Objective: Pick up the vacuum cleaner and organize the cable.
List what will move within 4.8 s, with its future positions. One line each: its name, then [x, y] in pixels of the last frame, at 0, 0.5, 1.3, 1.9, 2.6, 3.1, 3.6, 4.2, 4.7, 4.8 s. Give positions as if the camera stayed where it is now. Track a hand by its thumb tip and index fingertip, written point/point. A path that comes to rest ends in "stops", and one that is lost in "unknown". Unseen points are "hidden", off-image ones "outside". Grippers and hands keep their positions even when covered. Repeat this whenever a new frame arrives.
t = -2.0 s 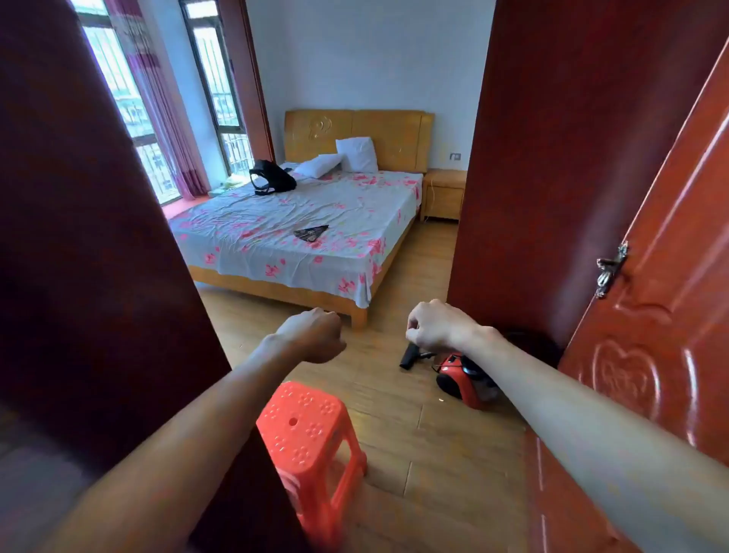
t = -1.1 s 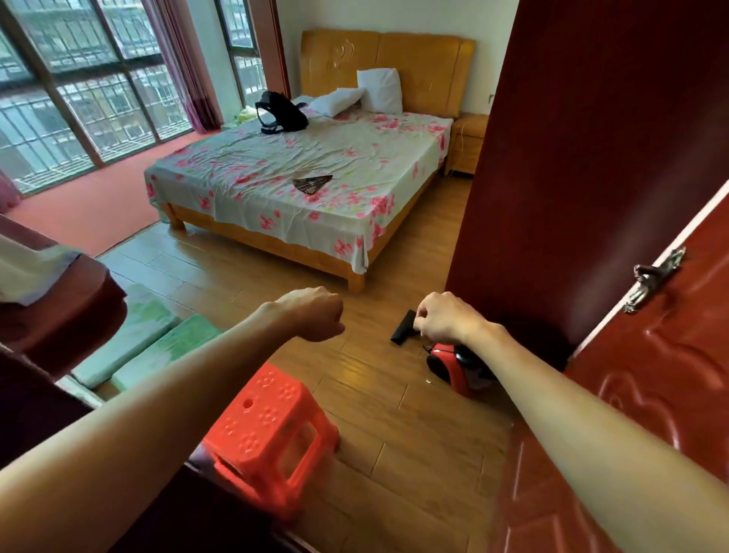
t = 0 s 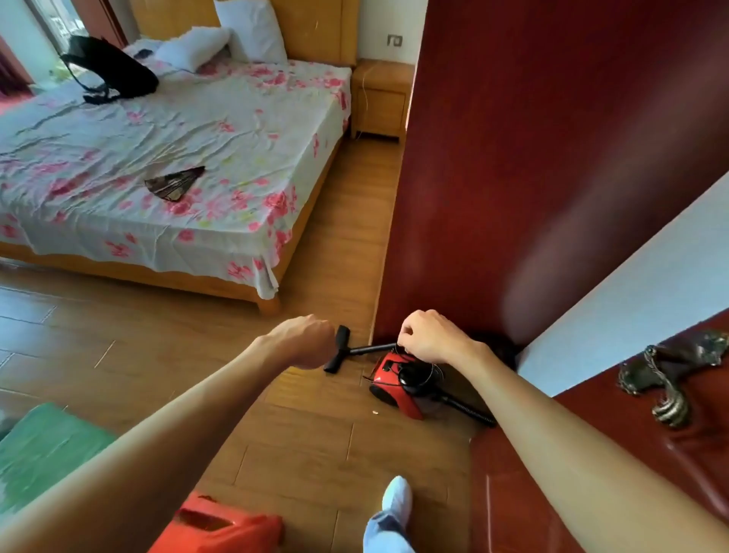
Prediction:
black power cord with plug: [417, 374] [417, 374] [417, 374] [417, 374] [408, 367] [381, 361] [378, 380] [377, 391] stops
left hand: [335, 347]/[327, 350] [395, 316]/[388, 324] [381, 337]/[383, 343] [380, 381]/[384, 377] [388, 387]/[392, 384] [374, 369]/[394, 374] [370, 375]/[390, 382] [393, 382]/[391, 388] [386, 385]/[385, 384] [393, 386]/[388, 385]
right hand: [405, 335]/[402, 345] [457, 316]/[454, 327] [456, 355]/[457, 360] [424, 369]/[433, 361] [424, 363]/[424, 366] [385, 357]/[385, 368] [381, 381]/[388, 386] [389, 411]/[389, 415] [421, 366]/[420, 362] [418, 379]/[421, 368]

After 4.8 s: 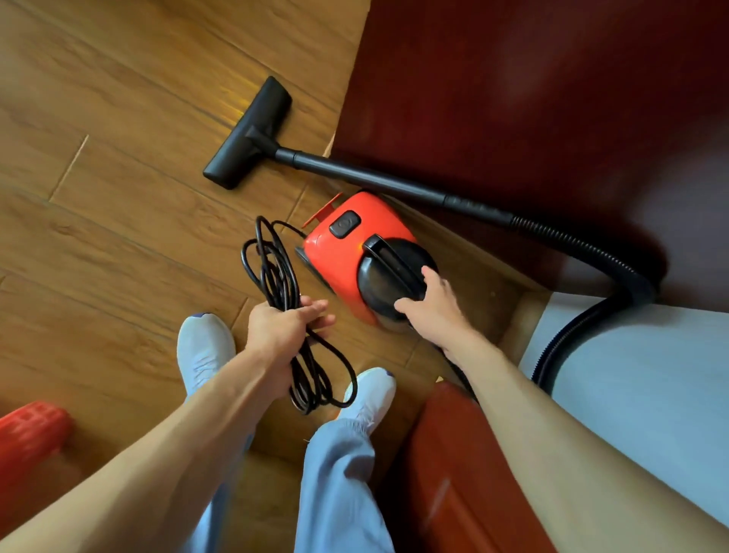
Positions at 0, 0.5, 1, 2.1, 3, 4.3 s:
red and black vacuum cleaner: [369, 260] [339, 255] [333, 252] [267, 263] hidden hidden
black power cord with plug: [290, 314] [353, 296] [344, 278] [262, 304] hidden hidden
black vacuum wand with nozzle and hose: [399, 187] [399, 187] [378, 190] [288, 213] hidden hidden
left hand: [327, 309]/[315, 301] [374, 280]/[371, 284] [378, 247]/[357, 265] [289, 260]/[286, 272] unknown
right hand: [401, 303]/[421, 269] [378, 306]/[369, 272] [425, 223]/[427, 194] [334, 291]/[331, 229] unknown

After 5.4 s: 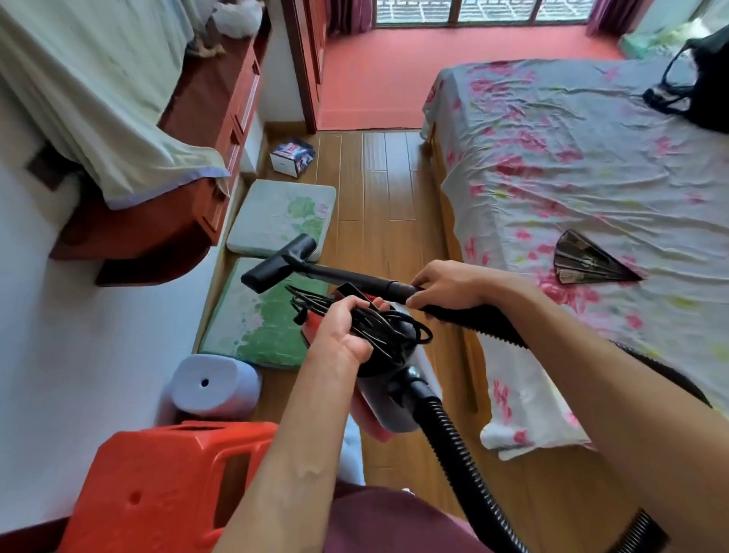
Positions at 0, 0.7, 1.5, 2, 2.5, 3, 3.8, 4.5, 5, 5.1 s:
red and black vacuum cleaner: [371, 363] [375, 185] [425, 94] [392, 45] [388, 16] outside outside outside outside outside
black power cord with plug: [364, 320] [378, 162] [418, 76] [387, 33] [385, 4] outside outside outside outside outside
black vacuum wand with nozzle and hose: [370, 284] [383, 136] [416, 58] [386, 18] outside outside outside outside outside outside
left hand: [372, 309]/[379, 300] [386, 156]/[390, 149] [421, 70]/[425, 64] [392, 31]/[395, 21] [388, 3]/outside outside outside outside outside outside
right hand: [408, 301]/[413, 306] [403, 144]/[408, 158] [432, 60]/[439, 72] [401, 22]/[407, 30] outside/[399, 5] outside outside outside outside outside

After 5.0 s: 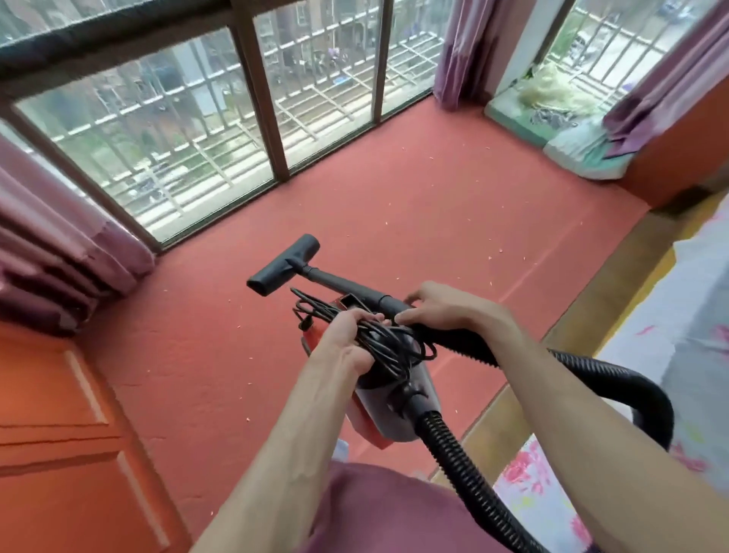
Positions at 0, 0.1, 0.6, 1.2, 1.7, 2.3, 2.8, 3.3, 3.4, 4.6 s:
red and black vacuum cleaner: [376, 371] [370, 346] [396, 274] [461, 198] [511, 153] [556, 119] [593, 100] [603, 92] [604, 96] [536, 161]
black power cord with plug: [370, 333] [368, 306] [407, 222] [481, 148] [534, 103] [588, 74] [624, 59] [632, 59] [628, 63] [549, 145]
black vacuum wand with nozzle and hose: [364, 294] [365, 267] [413, 193] [488, 123] [543, 83] [599, 58] [639, 44] [654, 54] [651, 61] [551, 161]
left hand: [375, 321]/[380, 314] [376, 295]/[380, 288] [414, 217]/[422, 210] [488, 145]/[496, 139] [540, 102]/[548, 96] [592, 74]/[601, 68] [629, 58]/[636, 57] [636, 62]/[643, 59] [630, 67]/[637, 63] [542, 145]/[543, 148]
right hand: [394, 316]/[402, 318] [393, 293]/[400, 298] [424, 217]/[432, 230] [496, 144]/[499, 157] [548, 95]/[551, 112] [603, 66]/[601, 84] [640, 52]/[639, 66] [654, 56]/[647, 68] [648, 64]/[642, 74] [529, 153]/[524, 158]

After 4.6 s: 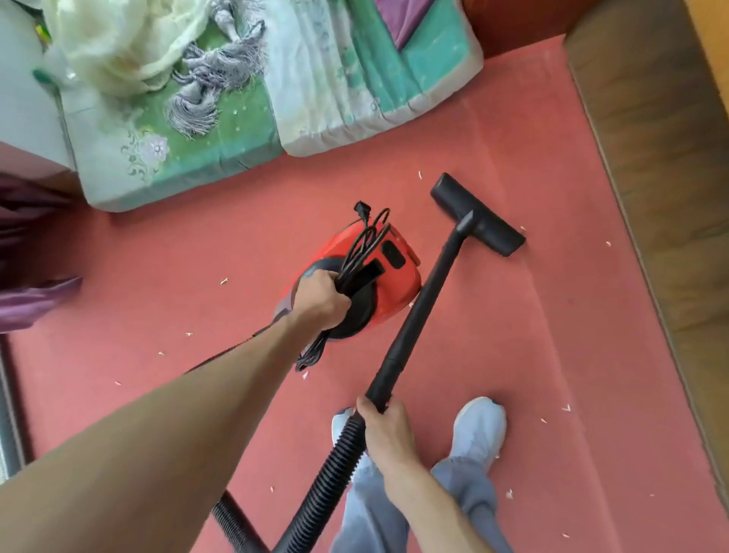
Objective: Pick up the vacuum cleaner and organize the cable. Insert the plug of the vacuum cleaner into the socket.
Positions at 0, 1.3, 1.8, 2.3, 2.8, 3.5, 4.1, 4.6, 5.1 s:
black power cord with plug: [347, 274] [289, 315] [255, 420] hidden hidden hidden hidden hidden hidden
left hand: [340, 304]/[349, 298] [315, 374]/[337, 348] [255, 465]/[270, 448] unknown
right hand: [358, 395]/[362, 403] [372, 322]/[347, 337] [350, 316]/[316, 333] unknown

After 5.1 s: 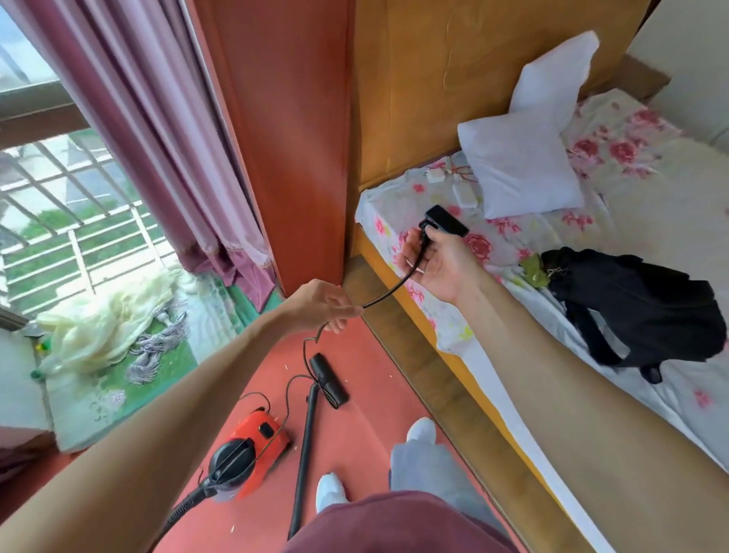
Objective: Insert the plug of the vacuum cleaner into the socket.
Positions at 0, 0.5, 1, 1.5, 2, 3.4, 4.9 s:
black power cord with plug: [367, 306] [393, 215] [390, 174] [388, 124] [359, 117] [339, 157] [339, 144]
left hand: [360, 311]/[350, 320] [382, 223]/[376, 230] [377, 184]/[372, 191] [379, 143]/[381, 145] [363, 136]/[368, 132] [331, 153]/[345, 160] [346, 157]/[347, 163]
right hand: [424, 227]/[412, 234] [441, 161]/[435, 162] [414, 123]/[406, 128] [378, 74]/[375, 82] [338, 87]/[337, 88] [322, 131]/[315, 137] [329, 117]/[326, 123]

